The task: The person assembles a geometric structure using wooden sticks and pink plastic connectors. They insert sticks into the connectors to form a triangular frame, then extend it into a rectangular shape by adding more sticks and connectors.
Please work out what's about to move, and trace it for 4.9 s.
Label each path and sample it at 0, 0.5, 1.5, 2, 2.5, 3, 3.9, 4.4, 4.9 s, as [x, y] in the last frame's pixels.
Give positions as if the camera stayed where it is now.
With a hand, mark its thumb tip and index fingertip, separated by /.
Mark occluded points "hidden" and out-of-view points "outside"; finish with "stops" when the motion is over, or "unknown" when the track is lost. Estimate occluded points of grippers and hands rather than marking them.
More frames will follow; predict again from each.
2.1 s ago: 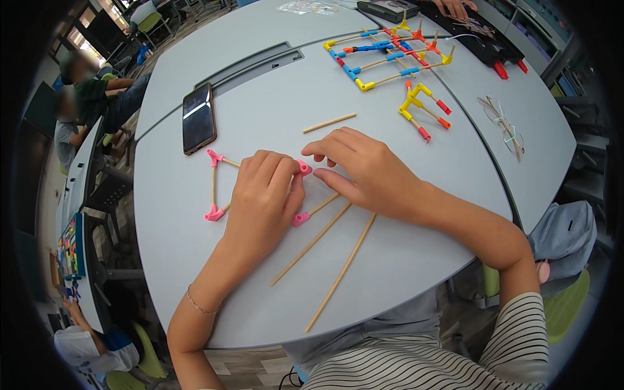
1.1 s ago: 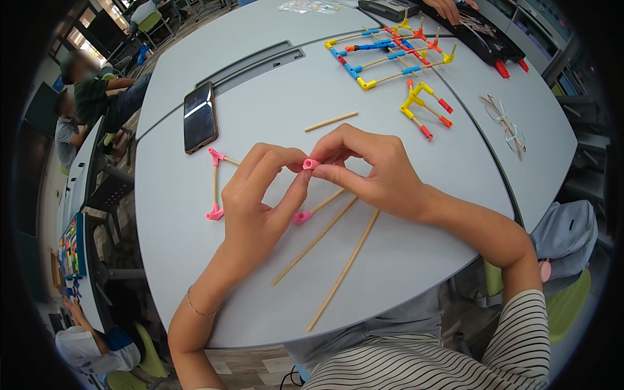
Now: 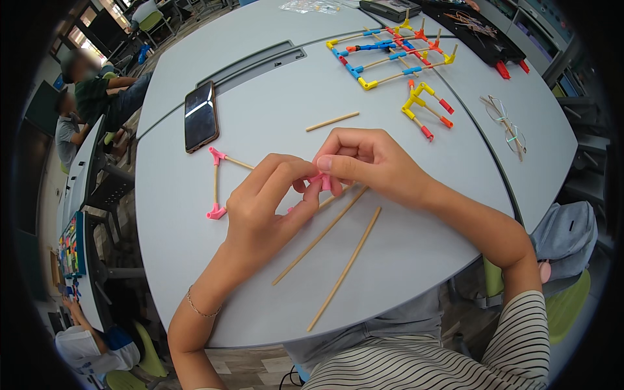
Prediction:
pink plastic connector: [324, 180] [321, 170] [329, 155] [328, 164] [329, 178] [338, 167] [334, 137] [329, 154] [333, 168]
short wooden stick with pink connector: [326, 203] [326, 203] [324, 197] [320, 203] [310, 191] [305, 175] [290, 170] [295, 181] [301, 191]
long wooden stick: [320, 237] [320, 237] [324, 223] [319, 217] stops
left hand: [311, 184]/[315, 172] [306, 193]/[315, 176] [312, 239]/[303, 212] [296, 215]/[295, 207] [294, 191]/[293, 185] [290, 175]/[286, 166] [271, 178]/[270, 178] [280, 193]/[279, 188] [278, 199]/[284, 193]
right hand: [323, 168]/[317, 172] [320, 170]/[305, 170] [329, 159]/[320, 153] [324, 175]/[318, 167] [323, 197]/[316, 182] [329, 177]/[328, 170] [332, 142]/[325, 138] [324, 164]/[319, 158] [324, 180]/[321, 176]

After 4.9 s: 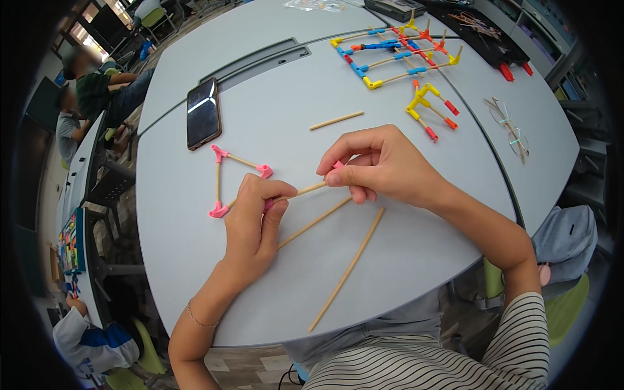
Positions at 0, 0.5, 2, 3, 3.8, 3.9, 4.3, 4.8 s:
pink plastic connector: [337, 168] [334, 148] [336, 151] [359, 184] [367, 198] hidden hidden hidden
short wooden stick with pink connector: [304, 190] [294, 169] [294, 170] [319, 193] [329, 202] stops
short wooden stick: hidden hidden hidden [362, 150] [333, 153] [328, 172] [313, 188] [314, 189]
left hand: [281, 198]/[287, 193] [264, 175]/[266, 171] [264, 180]/[268, 172] [296, 200]/[294, 191] [303, 209]/[302, 197] [306, 211]/[305, 198] [309, 213]/[305, 198] [311, 214]/[309, 201]
right hand: [328, 179]/[325, 175] [334, 153]/[325, 151] [335, 138]/[329, 140] [364, 150]/[366, 147] [339, 162]/[336, 151] [335, 174]/[329, 162] [329, 183]/[317, 177] [329, 186]/[317, 180]

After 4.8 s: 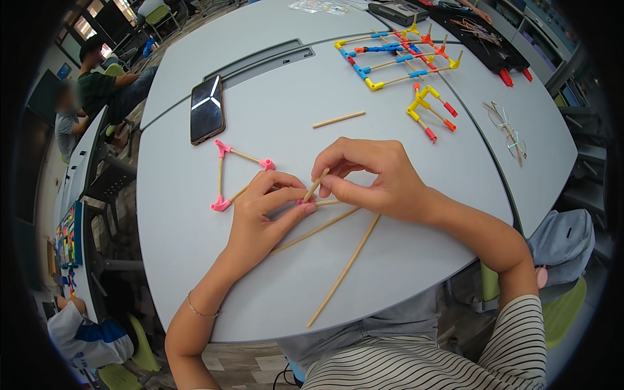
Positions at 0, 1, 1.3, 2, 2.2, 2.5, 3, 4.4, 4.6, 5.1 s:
pink plastic connector: hidden hidden hidden hidden [351, 167] [345, 152] [302, 180] [318, 174] [328, 176] [314, 160]
short wooden stick with pink connector: [329, 203] hidden hidden [328, 189] [319, 182] [310, 174] [257, 185] [275, 182] [282, 185] [272, 171]
short wooden stick: [316, 184] [325, 193] [324, 193] [299, 170] [299, 163] [282, 154] [210, 149] [235, 142] [248, 143] [234, 137]
short wooden stick: [339, 119] [339, 119] [339, 119] [320, 123] [315, 124] [327, 104] stops
long wooden stick: [329, 223] [329, 223] [329, 223] [329, 223] [329, 223] [329, 223] [329, 223] [349, 196] [357, 189] [356, 190]
left hand: [312, 210]/[311, 197] [314, 213]/[315, 199] [313, 213]/[315, 200] [304, 199]/[303, 191] [294, 192]/[297, 186] [284, 183]/[287, 179] [216, 173]/[235, 179] [240, 171]/[255, 178] [246, 171]/[258, 176] [234, 163]/[248, 167]
right hand: [331, 181]/[320, 176] [322, 203]/[320, 197] [321, 203]/[318, 198] [328, 167]/[318, 138] [333, 149]/[323, 124] [340, 143]/[323, 133] [327, 207]/[308, 135] [335, 208]/[330, 202] [333, 205]/[333, 191] [333, 204]/[345, 195]

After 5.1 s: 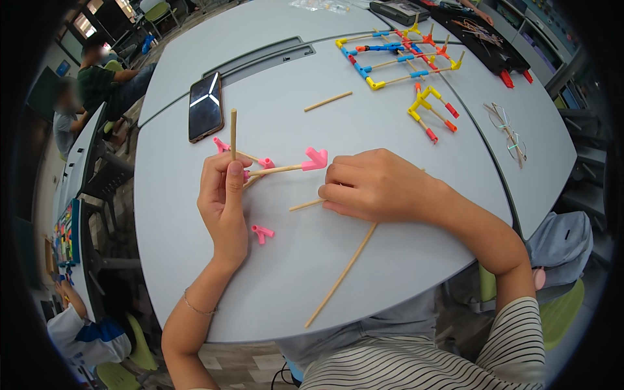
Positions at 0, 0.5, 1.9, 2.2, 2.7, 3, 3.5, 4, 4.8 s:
pink plastic connector: [315, 160] [320, 161] [341, 172] [338, 164] [338, 158] [337, 157] hidden hidden hidden
short wooden stick with pink connector: [272, 171] [277, 171] [302, 177] [307, 173] [311, 170] [312, 170] [310, 173] stops
short wooden stick: [234, 136] [237, 136] [294, 162] stops
short wooden stick: [328, 101] [328, 101] [352, 113] [338, 140] [337, 134] [337, 135] [327, 155] [329, 153] [326, 149]
left hand: [234, 162]/[248, 167] [236, 163]/[250, 167] [277, 175]/[279, 166] [285, 181]/[286, 172] [289, 184]/[290, 175] stops
right hand: [334, 204]/[346, 196] [348, 150]/[353, 142] [351, 131]/[351, 131] [343, 159]/[346, 153] [341, 153]/[343, 145] [341, 152]/[343, 144] [343, 164]/[345, 155] stops

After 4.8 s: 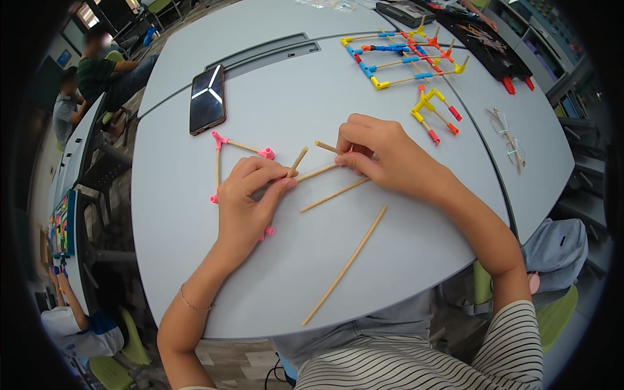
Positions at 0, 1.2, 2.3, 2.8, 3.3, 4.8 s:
short wooden stick with pink connector: [312, 174] [310, 166] [310, 166] [310, 166] hidden [299, 171]
short wooden stick: [297, 162] [294, 152] [292, 152] [293, 152] hidden [298, 149]
pink plastic connector: [268, 232] [268, 232] [268, 232] [268, 232] [268, 232] [316, 189]
stick triangle with pink corners: [233, 164] [234, 162] [230, 151] [220, 140] stops
left hand: [288, 182]/[292, 175] [255, 160]/[251, 143] [208, 179]/[207, 176] [200, 168]/[198, 169] [213, 174]/[206, 168] [295, 191]/[288, 163]

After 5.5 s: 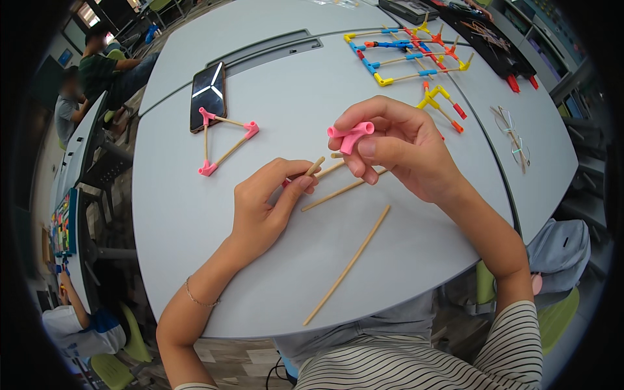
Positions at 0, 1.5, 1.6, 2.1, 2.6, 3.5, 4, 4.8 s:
short wooden stick with pink connector: [329, 171] [335, 187] stops
short wooden stick: [337, 155] [350, 170] [349, 170] [339, 167] hidden hidden hidden hidden
pink plastic connector: [351, 136] [343, 140] [342, 141] [337, 155] [334, 147] [323, 163] [325, 163] [333, 144]
right hand: [363, 141]/[334, 127] [350, 146]/[332, 129] [347, 150]/[333, 128] [348, 162]/[320, 144] [339, 176]/[327, 168] [338, 179]/[314, 152] [338, 176]/[314, 151] [334, 169]/[332, 157]

